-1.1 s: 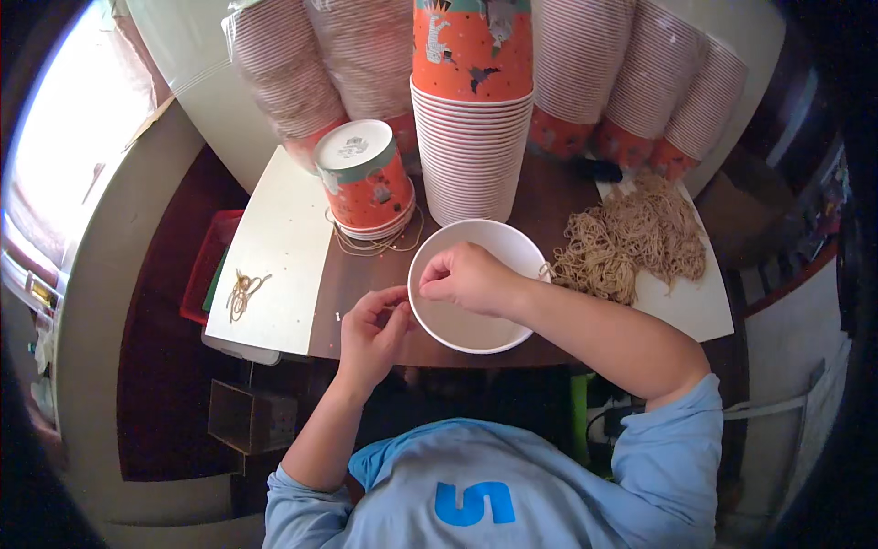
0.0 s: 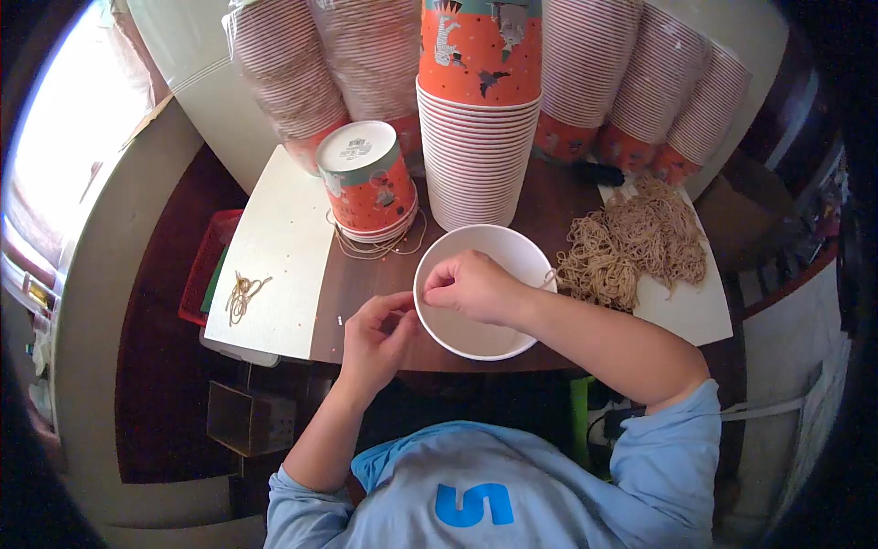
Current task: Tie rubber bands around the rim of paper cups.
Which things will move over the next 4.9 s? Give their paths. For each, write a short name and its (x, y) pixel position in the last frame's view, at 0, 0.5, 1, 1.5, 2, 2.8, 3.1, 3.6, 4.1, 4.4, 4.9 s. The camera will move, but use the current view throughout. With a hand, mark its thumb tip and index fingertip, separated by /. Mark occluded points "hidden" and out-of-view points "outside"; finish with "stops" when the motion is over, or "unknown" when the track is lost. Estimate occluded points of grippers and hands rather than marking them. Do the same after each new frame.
orange paper cup with white inside: (484, 292) (490, 299) (488, 288) (477, 302) (481, 299) (476, 308) (477, 305) (455, 291) (419, 294) stops
tan elastic string: (420, 301) (430, 331) (448, 349) (424, 330) (422, 336) (446, 366) (448, 370) (431, 362) (416, 364) stops
left hand: (414, 312)/(414, 299) (422, 333)/(419, 333) (412, 341)/(416, 337) (419, 349)/(428, 346) (419, 352)/(426, 348) (437, 380)/(434, 373) (443, 386)/(437, 376) (432, 381)/(425, 373) (419, 386)/(410, 379) stops
right hand: (429, 299)/(428, 298) (445, 334)/(446, 313) (488, 359)/(488, 341) (458, 312)/(461, 295) (438, 364)/(441, 352) (475, 388)/(477, 384) (477, 393)/(477, 390) (452, 375)/(448, 358) (437, 373)/(420, 366) stops

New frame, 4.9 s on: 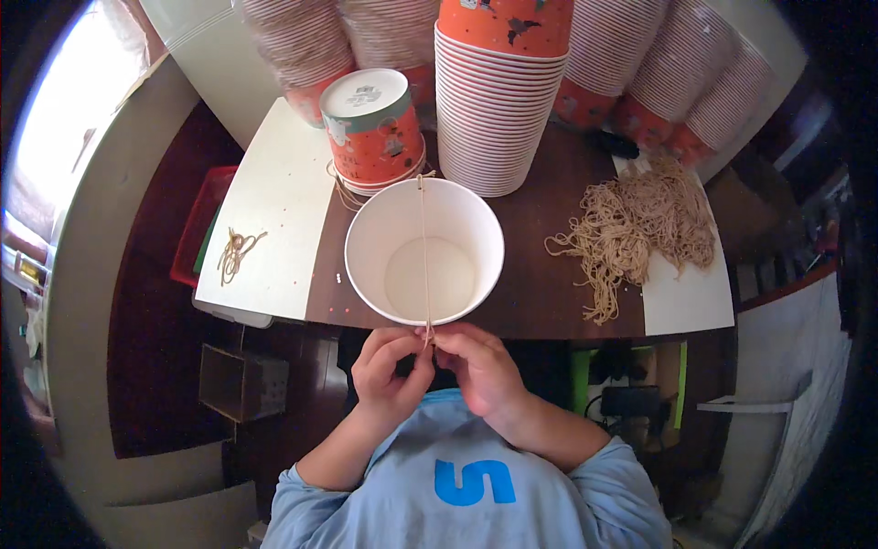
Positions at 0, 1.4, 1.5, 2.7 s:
orange paper cup with white inside: (424, 253) (421, 259) (421, 259) (325, 202)
tan elastic string: (427, 321) (413, 344) (410, 343) (406, 284)
left hand: (428, 349)/(421, 340) (428, 376)/(420, 371) (426, 376)/(417, 372) (278, 274)/(284, 207)
right hand: (443, 333)/(427, 327) (441, 365)/(438, 355) (439, 365)/(436, 356) (451, 231)/(395, 151)

